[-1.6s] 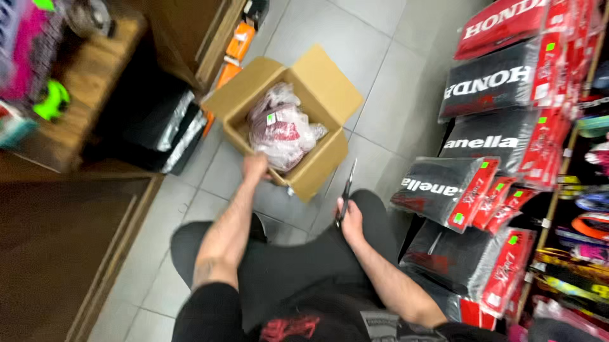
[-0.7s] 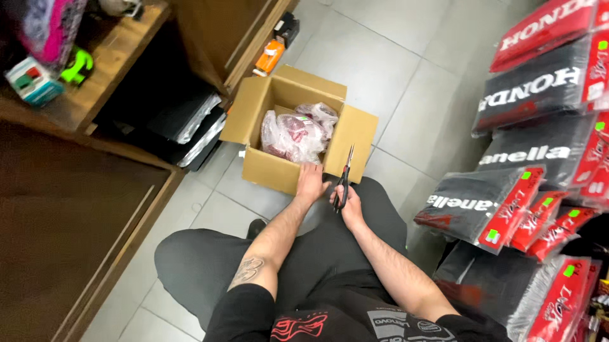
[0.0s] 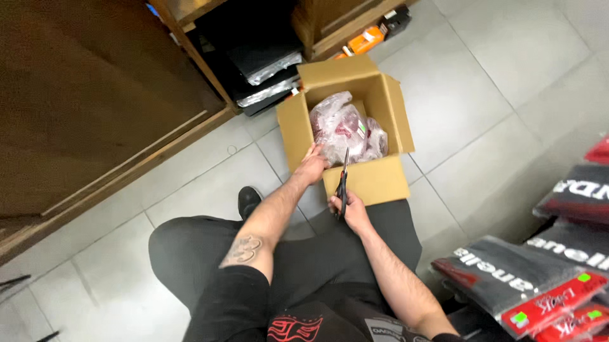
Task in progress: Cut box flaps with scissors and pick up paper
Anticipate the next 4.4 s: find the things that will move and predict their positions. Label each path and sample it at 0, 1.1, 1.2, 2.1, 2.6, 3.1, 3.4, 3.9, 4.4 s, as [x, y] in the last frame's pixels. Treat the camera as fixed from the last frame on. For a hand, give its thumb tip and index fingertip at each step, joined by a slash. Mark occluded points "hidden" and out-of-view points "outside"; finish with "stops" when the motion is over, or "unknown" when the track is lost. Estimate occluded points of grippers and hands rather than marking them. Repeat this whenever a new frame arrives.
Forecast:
open cardboard box: [347, 128] [340, 118] [339, 118] [338, 123] stops
black-handled scissors: [343, 186] [319, 191] [317, 190] [306, 186] [303, 181] [304, 184] [305, 184] [303, 178] [303, 172]
cardboard flap with white tag: [295, 131] [250, 80] [249, 78] [244, 85] [242, 85] [239, 86] [238, 86] [238, 86] [243, 88]
left hand: [323, 170]/[330, 169] [282, 119]/[280, 138] [284, 118]/[282, 138] [278, 121]/[275, 140] [278, 120]/[275, 138] [278, 121]/[275, 139] [278, 120]/[276, 138] [278, 119]/[275, 139] [281, 122]/[278, 146]
right hand: [329, 197]/[333, 196] [309, 207]/[315, 204] [308, 205]/[312, 206] [300, 188]/[298, 199] [297, 183]/[297, 196] [296, 190]/[300, 204] [296, 190]/[301, 202] [294, 181]/[298, 194] [293, 172]/[295, 186]

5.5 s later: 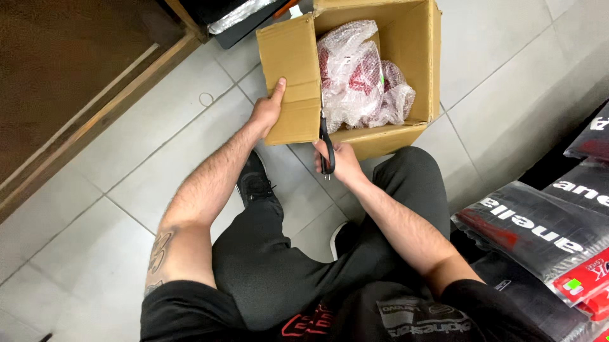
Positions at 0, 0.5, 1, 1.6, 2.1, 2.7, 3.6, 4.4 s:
open cardboard box: [367, 71] [368, 73] [366, 75] [365, 81] [366, 85] stops
black-handled scissors: [324, 136] [327, 137] [328, 130] [324, 131] [322, 123] [322, 125] [320, 120] [318, 110]
cardboard flap with white tag: [290, 80] [292, 87] [291, 92] [285, 98] [287, 108] [285, 111] [283, 115] [283, 119]
left hand: [292, 76]/[285, 104] [287, 64]/[277, 95] [288, 62]/[278, 92] [286, 68]/[278, 99] [288, 77]/[281, 106] [290, 79]/[282, 107] [291, 81]/[284, 112] [292, 88]/[289, 117]
right hand: [313, 141]/[317, 157] [319, 149]/[325, 164] [320, 135]/[323, 151] [317, 139]/[322, 159] [316, 123]/[315, 144] [314, 127]/[317, 147] [313, 122]/[320, 142] [310, 114]/[314, 134]

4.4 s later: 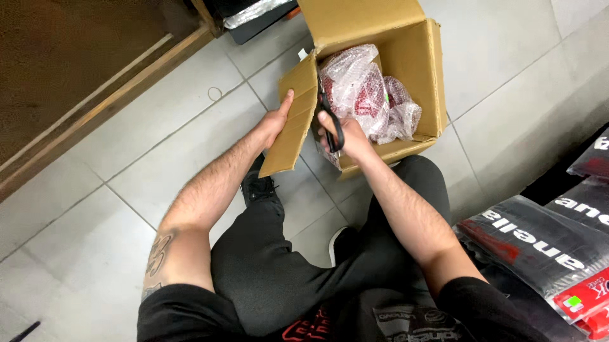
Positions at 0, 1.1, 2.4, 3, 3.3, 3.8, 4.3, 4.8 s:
open cardboard box: [375, 91] [371, 88] [370, 81] [398, 63] [402, 68] [394, 78] [398, 81] [400, 80]
black-handled scissors: [326, 110] [322, 98] [304, 134] [392, 148] [337, 167] [335, 161] [338, 158] [339, 156]
cardboard flap with white tag: [293, 116] [296, 120] [216, 119] [210, 106] stops
plain cardboard flap: [364, 21] [364, 21] [364, 21] [364, 21] [384, 17] [364, 41] [368, 35] [373, 30]
left hand: [303, 86]/[297, 115] [299, 85]/[295, 117] [213, 106]/[186, 108] [276, 37]/[271, 57] [311, 34]/[310, 59] [301, 68]/[302, 88] [316, 58]/[322, 83] [323, 57]/[318, 84]
right hand: [319, 113]/[320, 134] [311, 84]/[316, 117] [288, 155]/[308, 152] [384, 160]/[388, 163] [337, 177]/[326, 189] [332, 165]/[320, 173] [338, 163]/[325, 175] [333, 159]/[328, 180]

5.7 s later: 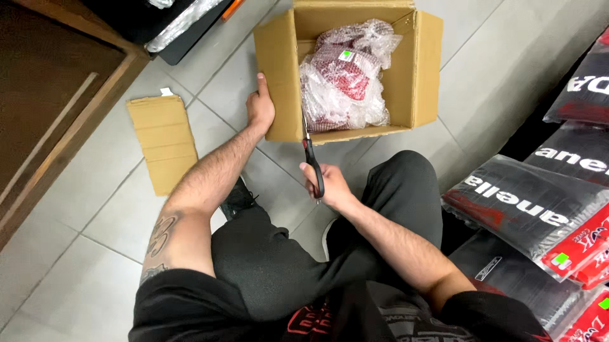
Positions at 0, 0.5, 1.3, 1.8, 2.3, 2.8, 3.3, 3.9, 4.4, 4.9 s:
open cardboard box: [352, 72] [351, 76] [352, 80] [350, 78] [350, 83] [350, 88] [350, 87] [348, 91] stops
black-handled scissors: [311, 157] [311, 147] [313, 147] [308, 135] [317, 137] [306, 140] [304, 128] [311, 132] [305, 121] [308, 135]
plain cardboard flap: [279, 78] [280, 84] [279, 88] [276, 89] [274, 98] [269, 103] [267, 102] [263, 111] [264, 108] [259, 120]
left hand: [263, 73]/[272, 97] [264, 77]/[272, 102] [263, 83]/[271, 106] [261, 84]/[271, 107] [259, 87]/[269, 109] [257, 91]/[266, 113] [256, 93]/[262, 117] [253, 97]/[261, 121] [255, 99]/[263, 121] [245, 81]/[254, 105]
right hand: [301, 165]/[308, 181] [309, 144]/[305, 169] [311, 143]/[309, 167] [303, 127]/[299, 153] [308, 132]/[316, 155] [308, 128]/[296, 160] [302, 113]/[295, 147] [313, 122]/[307, 152] [307, 104]/[299, 144] [310, 124]/[302, 158]

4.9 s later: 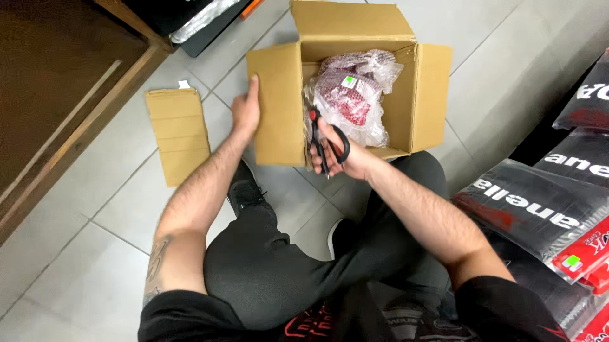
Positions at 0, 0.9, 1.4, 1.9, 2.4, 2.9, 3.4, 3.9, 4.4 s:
open cardboard box: [356, 92] [345, 97] [344, 97] [343, 100] [342, 98] [341, 98] [340, 106] stops
black-handled scissors: [319, 130] [318, 146] [316, 148] [327, 147] [315, 144] [306, 135] [303, 139] [309, 142] [302, 140]
plain cardboard flap: [277, 105] [279, 141] [278, 143] [280, 144] [281, 146] [277, 148] [275, 152] [274, 154] [277, 159]
left hand: [260, 77]/[267, 102] [270, 65]/[263, 86] [271, 67]/[266, 91] [274, 72]/[270, 97] [264, 81]/[263, 102] [261, 79]/[262, 100] [262, 85]/[262, 105] [263, 87]/[262, 107] [262, 94]/[263, 115]
right hand: [321, 118]/[311, 153] [313, 136]/[319, 167] [303, 148]/[316, 168] [323, 145]/[334, 171] [306, 142]/[318, 167] [295, 130]/[305, 157] [294, 128]/[301, 160] [295, 141]/[310, 161] [292, 132]/[304, 161]

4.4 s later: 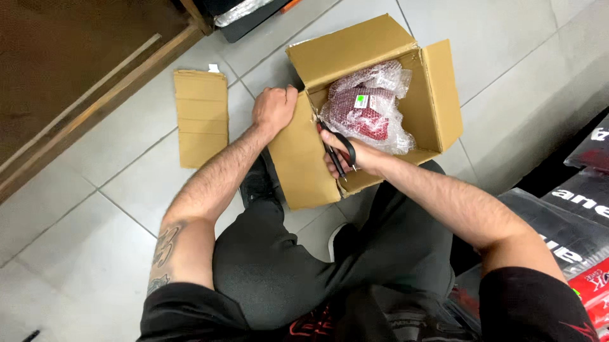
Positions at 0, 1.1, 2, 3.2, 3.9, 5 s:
open cardboard box: [368, 111] [366, 109] [370, 107] [374, 70] [380, 76] [381, 77]
black-handled scissors: [328, 139] [324, 130] [324, 131] [425, 101] [332, 183] [339, 167]
plain cardboard flap: [302, 154] [299, 156] [287, 159] [171, 157] stops
left hand: [294, 88]/[289, 109] [288, 90]/[284, 109] [289, 95]/[280, 112] [248, 69]/[241, 82] [301, 64]/[295, 90] [303, 72]/[300, 100]
right hand: [321, 130]/[325, 160] [311, 134]/[324, 155] [317, 139]/[328, 155] [408, 110]/[421, 109] [328, 191]/[324, 206] [328, 175]/[332, 188]

